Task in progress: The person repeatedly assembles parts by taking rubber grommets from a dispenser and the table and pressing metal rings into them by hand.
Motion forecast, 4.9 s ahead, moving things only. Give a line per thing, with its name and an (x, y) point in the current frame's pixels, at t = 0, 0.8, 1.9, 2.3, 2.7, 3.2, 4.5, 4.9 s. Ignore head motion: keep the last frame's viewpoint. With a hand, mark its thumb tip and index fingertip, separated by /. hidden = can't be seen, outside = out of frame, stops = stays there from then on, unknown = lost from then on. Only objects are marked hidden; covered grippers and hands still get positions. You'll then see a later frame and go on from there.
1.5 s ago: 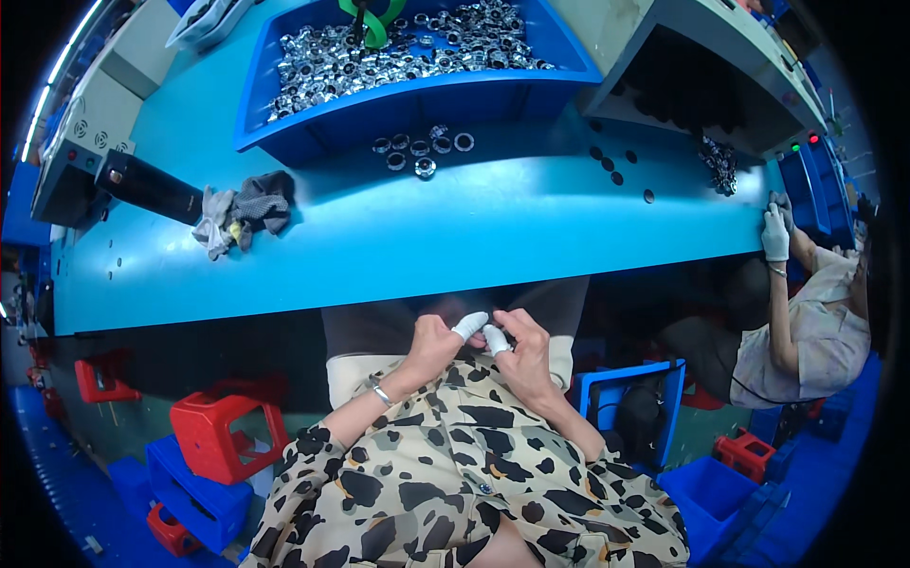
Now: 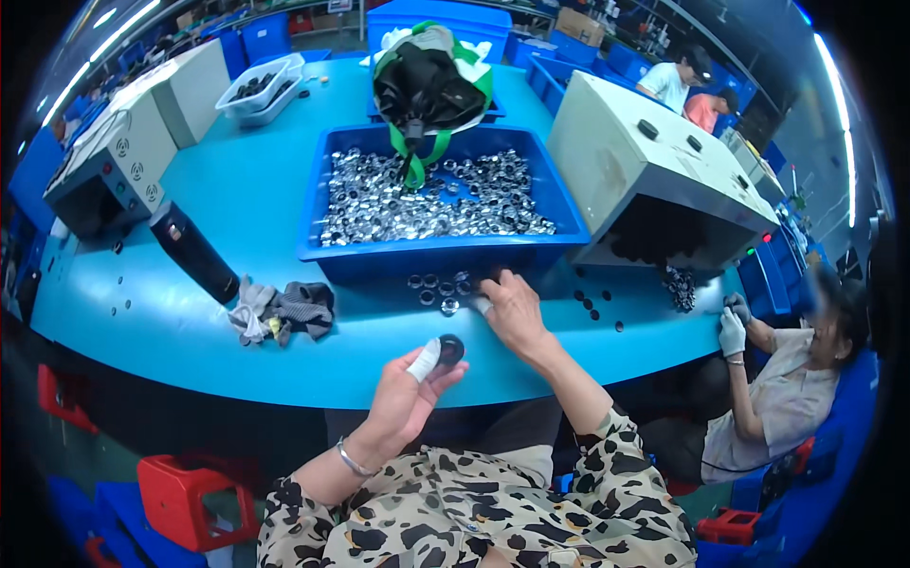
black rubber grommet: (449, 349) (483, 346) (516, 341) (491, 340) (480, 356) (484, 362) hidden hidden
left hand: (431, 344)/(452, 346) (470, 342)/(483, 336) (522, 343)/(516, 320) (488, 355)/(493, 329) (470, 374)/(480, 346) (467, 375)/(479, 350) (477, 389)/(512, 353) (472, 390)/(510, 346)
right hand: (479, 301)/(485, 290) (490, 351)/(490, 325) (514, 356)/(520, 324) (505, 352)/(504, 330) (502, 371)/(491, 353) (493, 372)/(484, 348) (454, 335)/(419, 321) (423, 381)/(400, 355)

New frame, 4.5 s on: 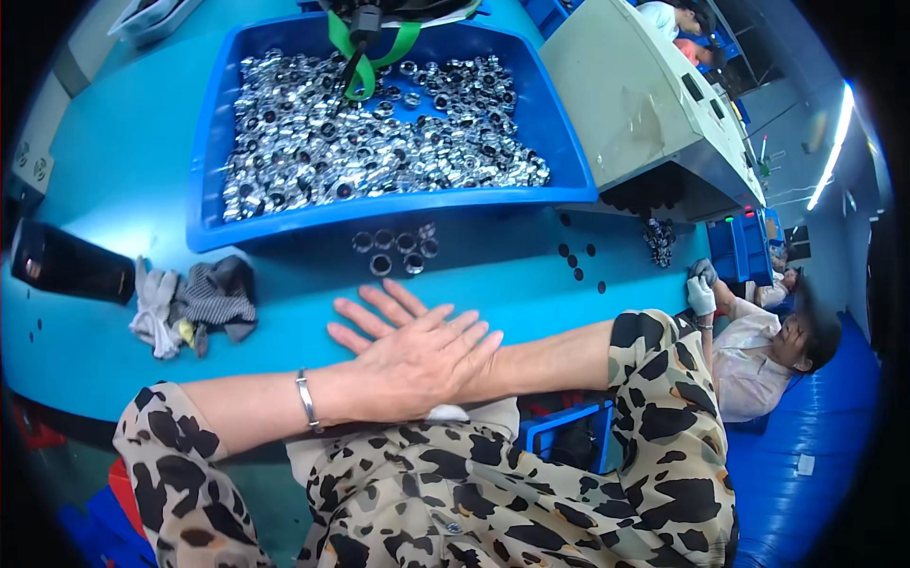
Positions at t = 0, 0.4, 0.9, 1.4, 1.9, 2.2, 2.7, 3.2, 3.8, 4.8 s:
black rubber grommet: hidden hidden (464, 275) (475, 316) (469, 322) (467, 319) (472, 377) (465, 396) (472, 395) (448, 408)
shiny metal ring: hidden hidden hidden (475, 315) (469, 322) (467, 319) hidden hidden (472, 396) hidden
left hand: (450, 374)/(494, 333) (445, 377)/(497, 333) (442, 387)/(451, 368) (472, 338)/(473, 300) (471, 336)/(466, 314) (470, 340)/(467, 315) (476, 390)/(473, 366) (471, 409)/(475, 385) (462, 409)/(473, 386) (458, 417)/(453, 396)
right hand: (413, 297)/(367, 282) (385, 370)/(352, 341) (469, 272)/(466, 275) (497, 330)/(486, 304) (490, 323)/(488, 309) (484, 330)/(486, 315) (487, 392)/(483, 369) (477, 405)/(481, 388) (475, 413)/(485, 375) (473, 420)/(460, 397)

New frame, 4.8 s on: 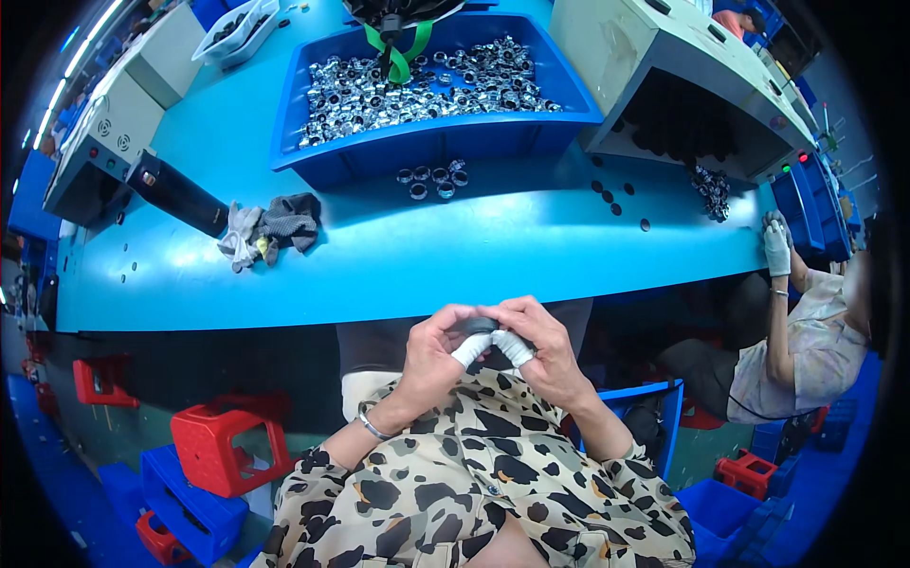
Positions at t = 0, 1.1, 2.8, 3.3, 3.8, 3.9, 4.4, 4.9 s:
black rubber grommet: hidden hidden hidden hidden hidden (646, 168) (575, 220) (455, 223)
left hand: (488, 339)/(487, 317) (455, 337)/(461, 335) outside (580, 102)/(549, 54) (607, 162)/(611, 176) (598, 146)/(621, 175) (576, 192)/(588, 201) (434, 231)/(450, 228)
right hand: (504, 343)/(487, 309) (493, 338)/(487, 339) unknown

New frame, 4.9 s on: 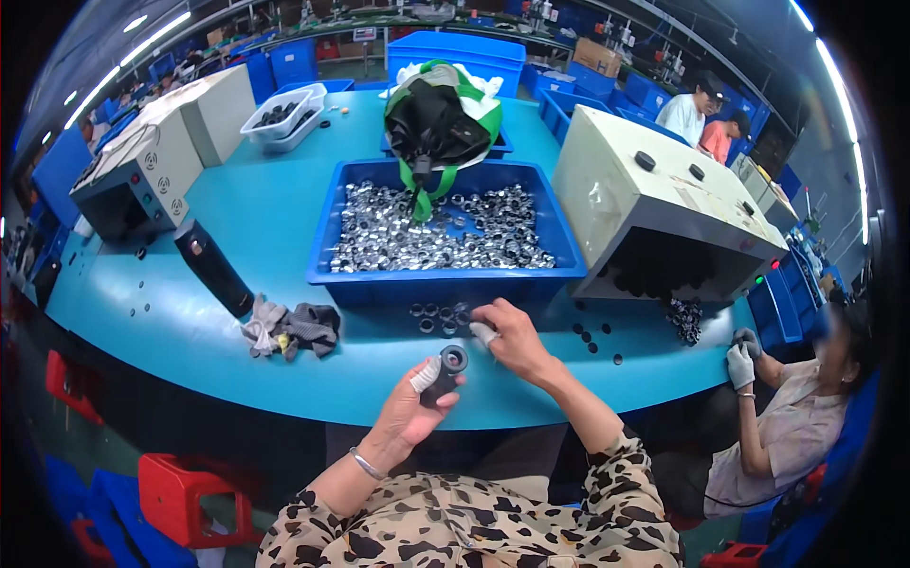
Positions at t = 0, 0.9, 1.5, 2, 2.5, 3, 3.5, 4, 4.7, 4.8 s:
black rubber grommet: (454, 358) (446, 365) (474, 374) (487, 382) (501, 378) (495, 371) (487, 376) (482, 370) (487, 378) (488, 378)
black rubber grommet: (442, 382) (436, 388) (458, 401) hidden hidden hidden hidden hidden hidden hidden
shiny metal ring: (462, 318) (469, 331) (482, 374) (493, 382) hidden hidden hidden hidden hidden hidden
left hand: (436, 363)/(449, 361) (425, 362)/(446, 360) (459, 371)/(471, 370) (483, 384)/(490, 384) (500, 387)/(505, 374) (493, 377)/(500, 371) (494, 386)/(497, 379) (488, 378)/(487, 374) (495, 386)/(493, 384) (495, 386)/(493, 385)
right hand: (480, 330)/(473, 310) (471, 340)/(474, 326) (485, 392)/(489, 375) (497, 400)/(502, 383) (510, 393)/(507, 369) (511, 383)/(516, 367) (504, 388)/(501, 376) (489, 394)/(495, 357) (501, 402)/(506, 376) (501, 402)/(507, 375)

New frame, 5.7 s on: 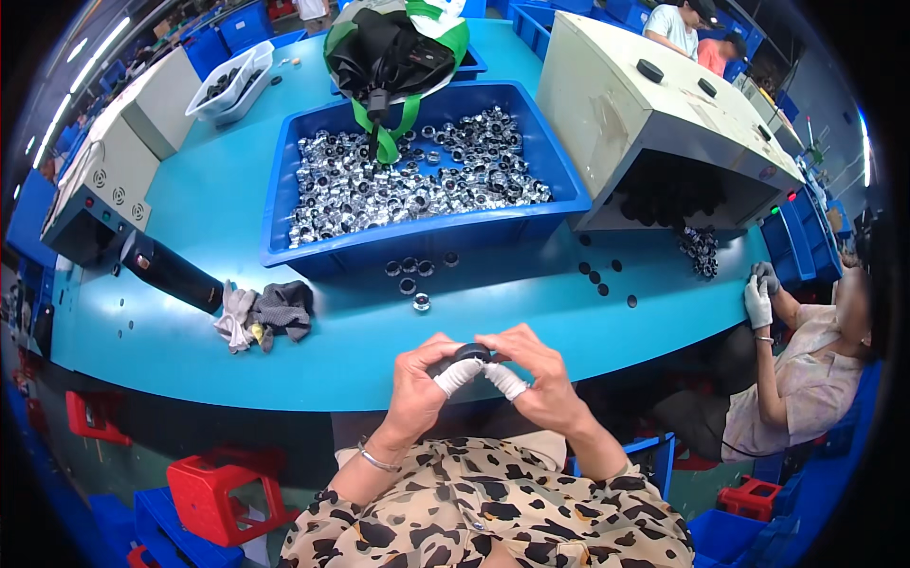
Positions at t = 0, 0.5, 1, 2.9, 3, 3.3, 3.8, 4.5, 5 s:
black rubber grommet: (473, 352) (474, 352) (487, 349) (488, 396) (488, 399) (480, 412) (468, 414) (466, 429) (462, 427)
left hand: (478, 367)/(478, 353) (482, 364)/(479, 342) (482, 361)/(483, 336) (491, 408)/(489, 399) (491, 412)/(489, 402) (470, 421)/(482, 415) (471, 423)/(476, 419) (473, 435)/(470, 425) (466, 435)/(466, 423)
right hand: (490, 373)/(478, 339) (501, 369)/(488, 339) (505, 362)/(498, 333) (499, 398)/(493, 392) (499, 400)/(491, 396) (487, 422)/(488, 413) (482, 434)/(470, 405) (483, 431)/(465, 415) (478, 433)/(463, 420)

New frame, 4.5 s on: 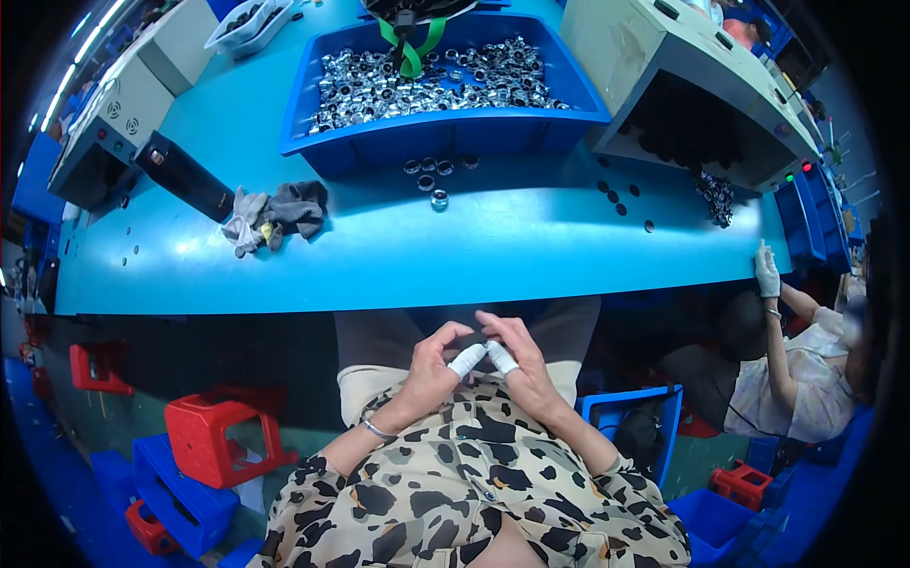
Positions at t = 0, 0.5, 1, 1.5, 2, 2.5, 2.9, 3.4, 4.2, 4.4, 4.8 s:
black rubber grommet: hidden hidden hidden hidden (456, 353) (443, 322) (450, 249) (465, 239) (479, 245) (490, 236) (518, 231)
shiny metal ring: (439, 199) (439, 199) (439, 199) (439, 199) (439, 199) (477, 223) (479, 205) (465, 237) (494, 236) (501, 236) (520, 236)
left hand: (484, 351)/(480, 342) (475, 353)/(476, 342) (481, 361)/(480, 351) (472, 348)/(471, 361) (442, 351)/(459, 329) (436, 325)/(448, 301) (432, 253)/(453, 247) (448, 243)/(461, 239) (489, 248)/(487, 245) (491, 247)/(491, 239) (509, 242)/(506, 216)
right hand: (494, 349)/(477, 329) (488, 353)/(473, 337) (490, 346)/(477, 333) (493, 351)/(491, 336) (473, 253)/(467, 229) (487, 224)/(479, 214) (487, 221)/(486, 197) (476, 250)/(478, 222) (501, 264)/(500, 236) (505, 255)/(501, 220) (531, 247)/(531, 216)

